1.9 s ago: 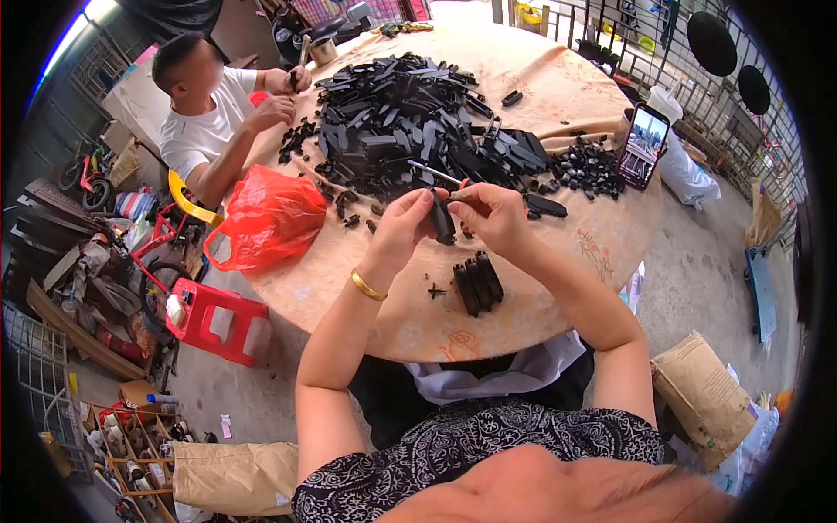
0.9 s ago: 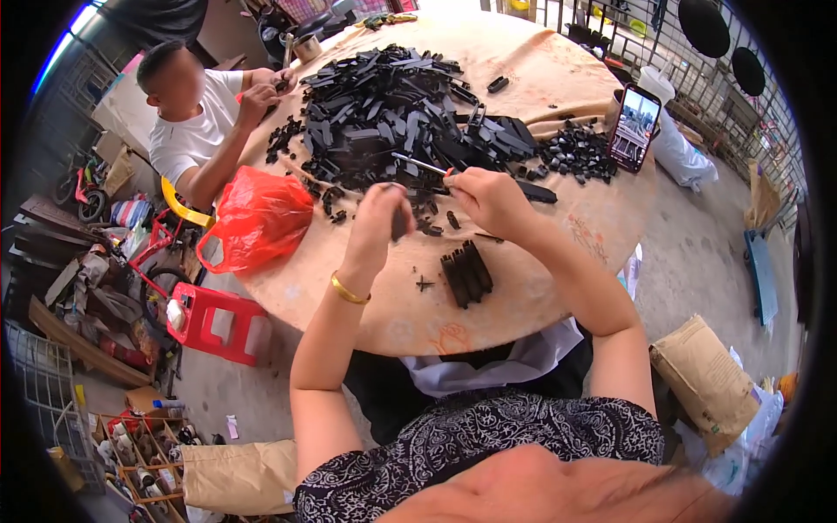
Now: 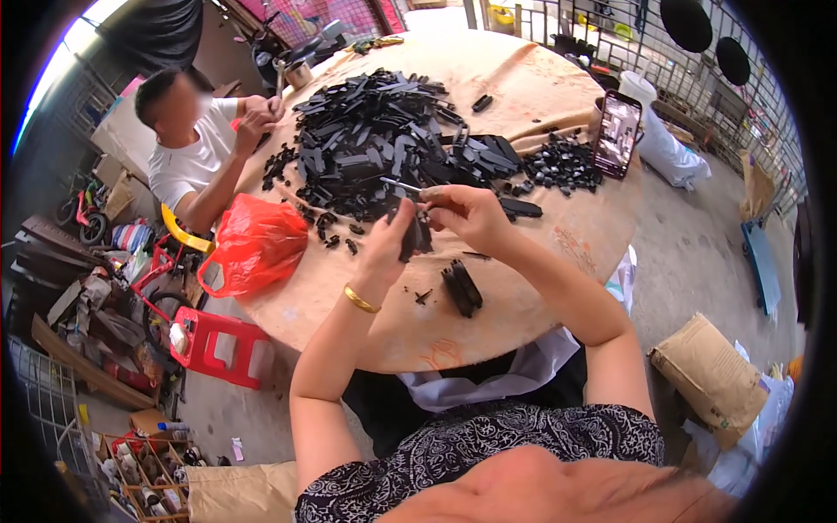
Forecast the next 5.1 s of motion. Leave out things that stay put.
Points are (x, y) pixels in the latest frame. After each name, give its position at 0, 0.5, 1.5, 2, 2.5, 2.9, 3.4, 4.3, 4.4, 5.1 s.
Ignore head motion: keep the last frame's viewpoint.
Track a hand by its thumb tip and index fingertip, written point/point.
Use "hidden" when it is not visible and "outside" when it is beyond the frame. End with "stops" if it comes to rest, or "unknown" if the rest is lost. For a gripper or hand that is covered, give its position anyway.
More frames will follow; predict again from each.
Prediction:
bunch of black plastic pieces: (413, 233) (408, 236) (376, 223) (450, 280) (405, 240) (405, 239) (398, 242) (378, 229) (375, 227) (450, 267)
left hand: (402, 199)/(424, 209) (402, 205)/(414, 221) (383, 196)/(390, 204) (462, 292)/(441, 271) (400, 214)/(411, 216) (412, 222)/(413, 222) (399, 217)/(405, 214) (386, 205)/(383, 202) (378, 204)/(382, 202) (464, 273)/(449, 254)
right hand: (432, 211)/(421, 196) (428, 243)/(416, 213) (439, 216)/(428, 199) (430, 240)/(432, 227) (431, 230)/(423, 218) (435, 236)/(426, 219) (422, 247)/(421, 228) (418, 270)/(409, 246) (422, 257)/(409, 233) (441, 208)/(431, 199)

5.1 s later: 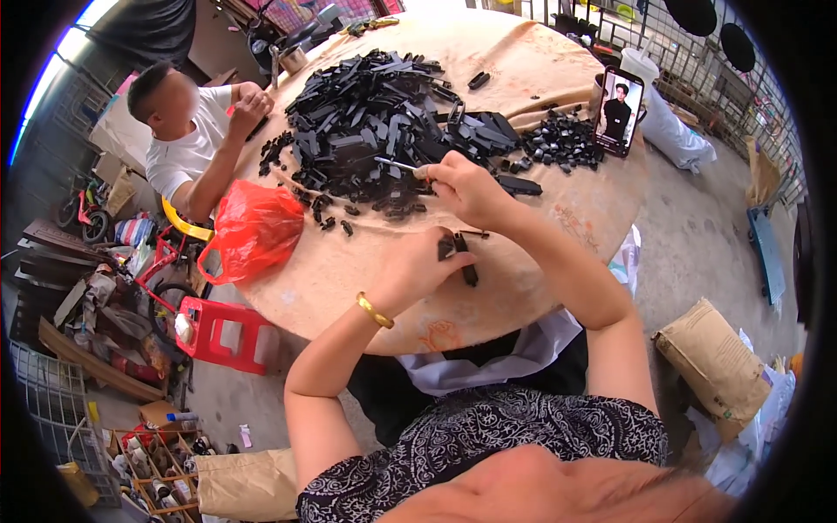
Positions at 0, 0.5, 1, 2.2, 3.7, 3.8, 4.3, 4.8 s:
orange and black screwdriver: (421, 173) (421, 173) (421, 173) (421, 173) (459, 184) (462, 183) (493, 96) (528, 127)
bunch of black plastic pieces: (447, 248) (399, 215) (405, 209) (408, 219) (443, 162) (449, 161) (505, 131) (491, 131)
left hand: (462, 254)/(447, 235) (409, 183)/(413, 188) (398, 186)/(411, 171) (407, 191)/(409, 193) (446, 191)/(460, 173) (444, 189)/(459, 173) (513, 133)/(524, 119) (510, 196)/(509, 182)
right hand: (437, 189)/(427, 179) (421, 200)/(425, 188) (426, 193)/(423, 184) (439, 216)/(436, 208) (505, 175)/(505, 164) (505, 176)/(503, 165) (525, 110)/(512, 110) (527, 141)/(531, 121)

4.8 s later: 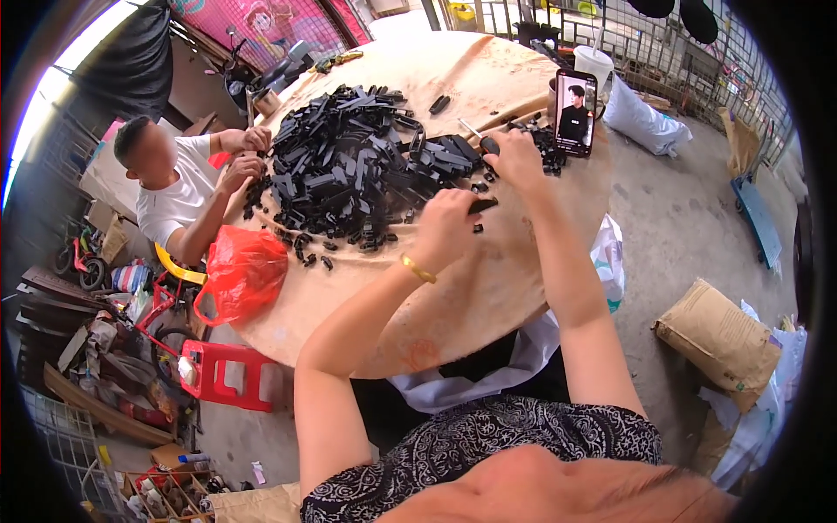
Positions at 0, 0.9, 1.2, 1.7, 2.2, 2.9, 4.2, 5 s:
long black plastic piece: (479, 205) (414, 241) (404, 234) (388, 323) (393, 221) (393, 225) (422, 279) (430, 285)
left hand: (477, 214)/(474, 200) (421, 248)/(421, 230) (396, 222)/(409, 215) (407, 317)/(419, 324) (383, 207)/(397, 200) (386, 225)/(398, 212) (380, 216)/(378, 209) (383, 199)/(383, 193)
right hand: (490, 157)/(493, 137) (487, 236)/(478, 237) (426, 200)/(411, 195) (459, 264)/(453, 262) (421, 205)/(412, 196) (414, 218)/(410, 211) (427, 289)/(425, 267) (453, 207)/(452, 204)

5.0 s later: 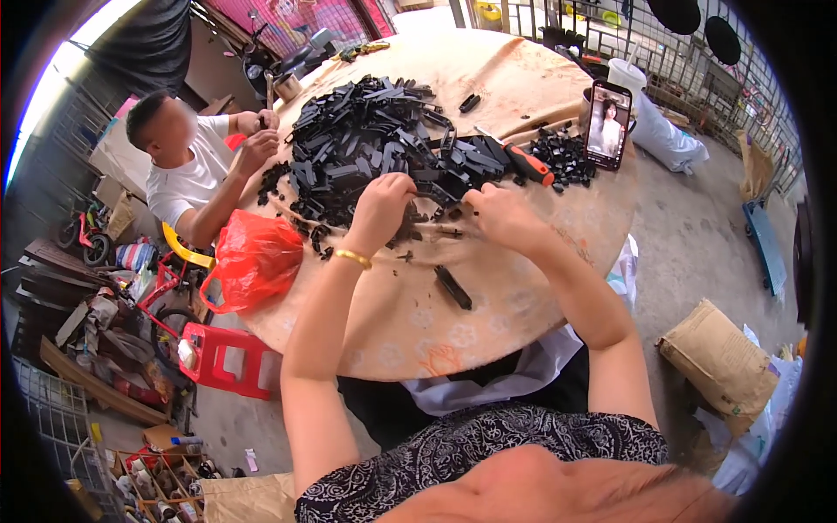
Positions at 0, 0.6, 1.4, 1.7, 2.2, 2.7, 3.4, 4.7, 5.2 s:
long black plastic piece: (421, 191) (444, 227) (447, 211) (465, 268) (468, 291) stops
long black plastic piece: hidden hidden hidden hidden hidden hidden (421, 181) (446, 222) (443, 228)
left hand: (410, 194)/(410, 188) (429, 215)/(449, 210) (428, 206)/(445, 209) (433, 285)/(438, 262) (443, 279)/(450, 262) (437, 238)/(442, 231) (423, 187)/(414, 174) (437, 209)/(447, 195) (433, 212)/(442, 197)
right hand: (480, 209)/(479, 205) (455, 201)/(452, 191) (447, 227)/(442, 199) (472, 278)/(463, 253) (487, 229)/(474, 203) (498, 203)/(503, 196) (478, 187)/(477, 182) (457, 207)/(457, 198) (448, 222)/(446, 210)

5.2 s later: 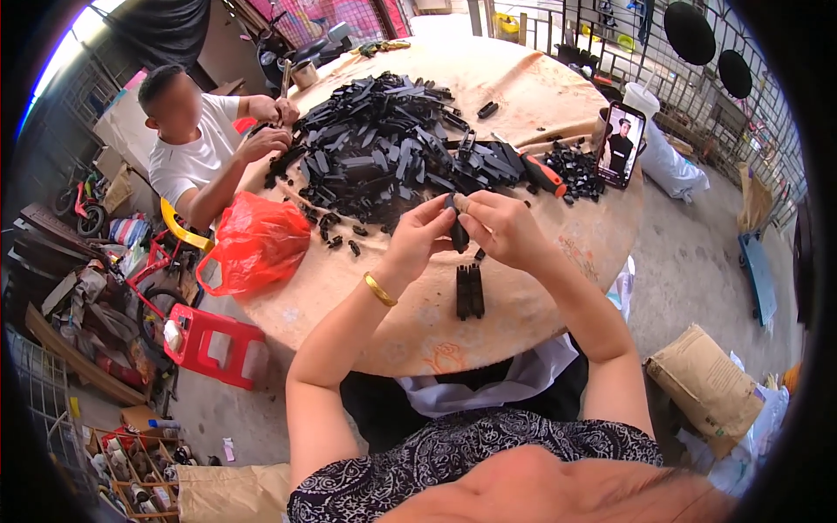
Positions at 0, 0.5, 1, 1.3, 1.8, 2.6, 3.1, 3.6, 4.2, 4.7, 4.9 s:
long black plastic piece: (458, 225) (502, 258) (492, 287) stops
long black plastic piece: hidden hidden hidden hidden (437, 192) (469, 216) (470, 219) (465, 200) (506, 283) stops
long black plastic piece: hidden hidden hidden hidden hidden hidden hidden hidden hidden (440, 177) (429, 194)
left hand: (449, 209)/(457, 196) (459, 220)/(461, 212) (453, 223)/(457, 214) (467, 206)/(477, 193) (423, 175)/(431, 166) (456, 203)/(465, 190) (462, 208)/(466, 190) (459, 199)/(468, 183) (437, 197)/(449, 178) (436, 188)/(435, 171) (434, 195)/(428, 172)
right hand: (464, 220)/(463, 208) (504, 263)/(489, 240) (489, 236)/(481, 231) (486, 248)/(482, 245) (482, 206)/(471, 198) (480, 200)/(482, 191) (480, 212)/(479, 199) (472, 216)/(468, 191) (506, 290)/(507, 270) (523, 211)/(520, 201) (527, 206)/(524, 204)

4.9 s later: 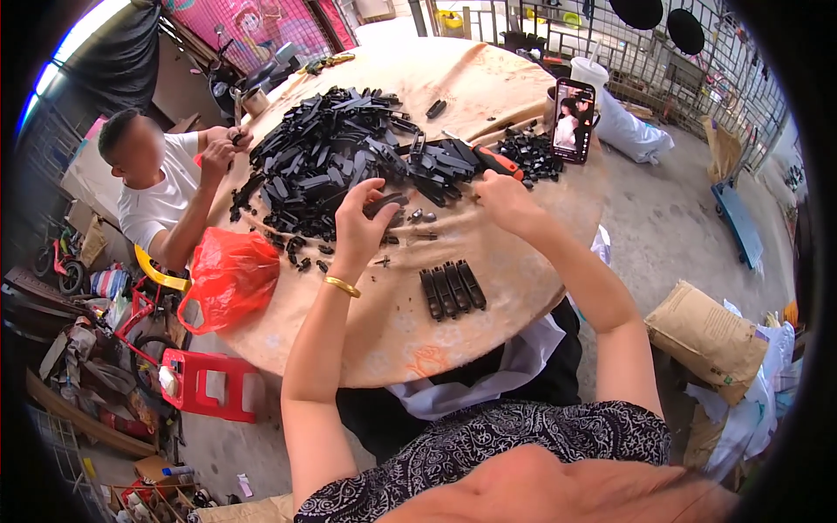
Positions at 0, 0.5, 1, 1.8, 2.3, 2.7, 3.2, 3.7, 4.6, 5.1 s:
long black plastic piece: (385, 204) (403, 204) (414, 221) (400, 236) (416, 299) stops
long black plastic piece: hidden hidden hidden hidden hidden hidden (423, 177) (370, 191) (395, 216) (413, 217)
left hand: (392, 203)/(383, 181) (389, 196)/(392, 177) (405, 206)/(414, 190) (399, 214)/(403, 206) (415, 288)/(414, 271) (422, 219)/(426, 209) (404, 182)/(402, 171) (359, 186)/(354, 177) (386, 203)/(406, 198) (400, 206)/(415, 194)
right hand: (488, 198)/(485, 197) (414, 190)/(407, 178) (423, 204)/(419, 195) (427, 195)/(424, 185) (489, 173)/(489, 176) (476, 161)/(470, 152) (438, 179)/(436, 169) (419, 208)/(414, 197) (431, 188)/(430, 182) (424, 203)/(424, 195)

